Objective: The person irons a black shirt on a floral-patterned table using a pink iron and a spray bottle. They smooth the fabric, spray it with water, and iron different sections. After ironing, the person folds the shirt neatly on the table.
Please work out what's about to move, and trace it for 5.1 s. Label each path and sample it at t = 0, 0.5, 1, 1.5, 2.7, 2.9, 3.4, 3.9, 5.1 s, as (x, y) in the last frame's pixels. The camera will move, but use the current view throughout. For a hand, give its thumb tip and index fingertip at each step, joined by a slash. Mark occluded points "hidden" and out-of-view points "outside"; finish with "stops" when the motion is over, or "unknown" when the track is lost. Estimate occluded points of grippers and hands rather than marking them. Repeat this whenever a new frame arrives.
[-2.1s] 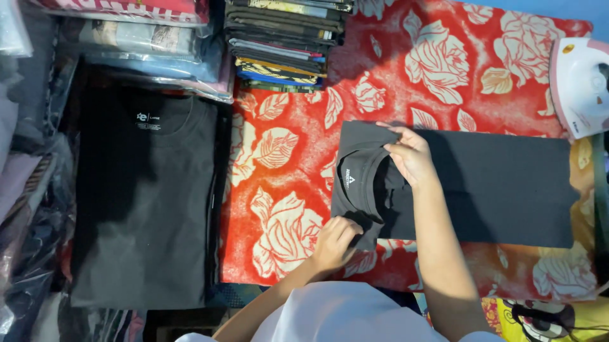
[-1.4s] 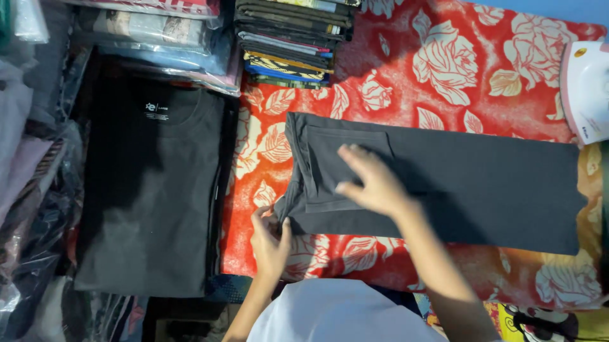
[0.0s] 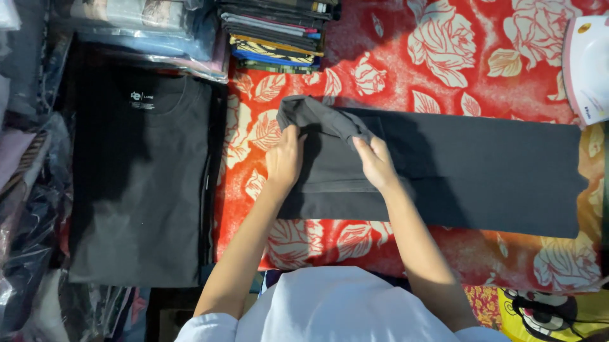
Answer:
pink and white iron: (590, 68) (590, 68) (590, 68) (590, 68) (590, 68) (590, 68) outside outside (550, 168)
left hand: (303, 139)/(297, 137) (304, 187)/(280, 182) (370, 183)/(358, 141) (394, 159)/(380, 136) (497, 172)/(489, 130) (498, 184)/(487, 134) (502, 181)/(486, 131) (489, 161)/(472, 130) (376, 152)/(355, 123)
right hand: (353, 139)/(345, 145) (339, 195)/(340, 163) (478, 191)/(497, 161) (550, 193)/(552, 166) (514, 156)/(530, 126) (552, 156)/(575, 133) outside (550, 144)/(571, 142) (478, 164)/(499, 165)

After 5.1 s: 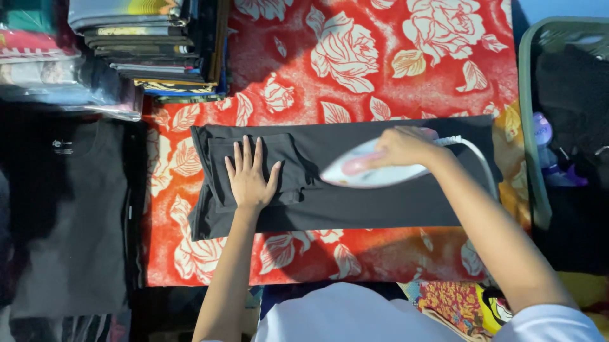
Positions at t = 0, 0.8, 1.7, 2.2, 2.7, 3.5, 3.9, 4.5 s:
pink and white iron: (381, 161) (338, 219) (448, 216) (335, 230) (236, 180) (408, 174) (475, 188) (499, 160)
left hand: (281, 164)/(260, 140) (198, 224)/(185, 226) (279, 196)/(258, 168) (261, 188)/(250, 167) (208, 218)/(191, 201) (267, 164)/(249, 138) (267, 166)/(248, 138) (345, 165)/(323, 135)
right hand: (367, 161)/(391, 158) (320, 230)/(346, 230) (440, 215)/(457, 223) (318, 251)/(338, 238) (215, 159)/(235, 160) (404, 151)/(410, 153) (485, 164)/(483, 173) (502, 171)/(506, 162)

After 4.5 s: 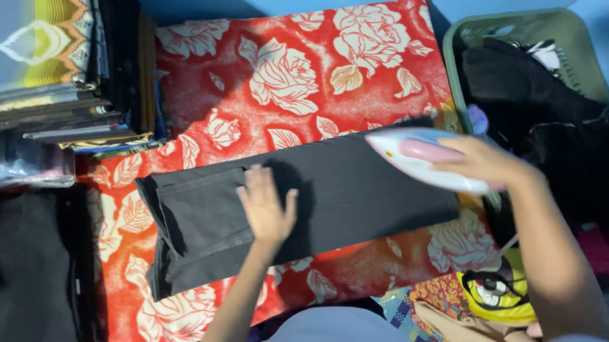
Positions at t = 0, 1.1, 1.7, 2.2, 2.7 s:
black T-shirt folded lengthwise: (306, 203) (306, 203) (306, 203) (306, 203) (289, 191)
pink and white iron: (433, 160) (332, 142) (417, 87) (413, 77) (413, 77)
left hand: (291, 194)/(262, 170) (324, 202)/(293, 177) (328, 205)/(303, 175) (323, 202)/(299, 175) (225, 215)/(237, 197)
right hand: (436, 171)/(439, 161) (302, 145)/(324, 142) (407, 83)/(425, 67) (434, 173)/(448, 174) (317, 163)/(329, 148)

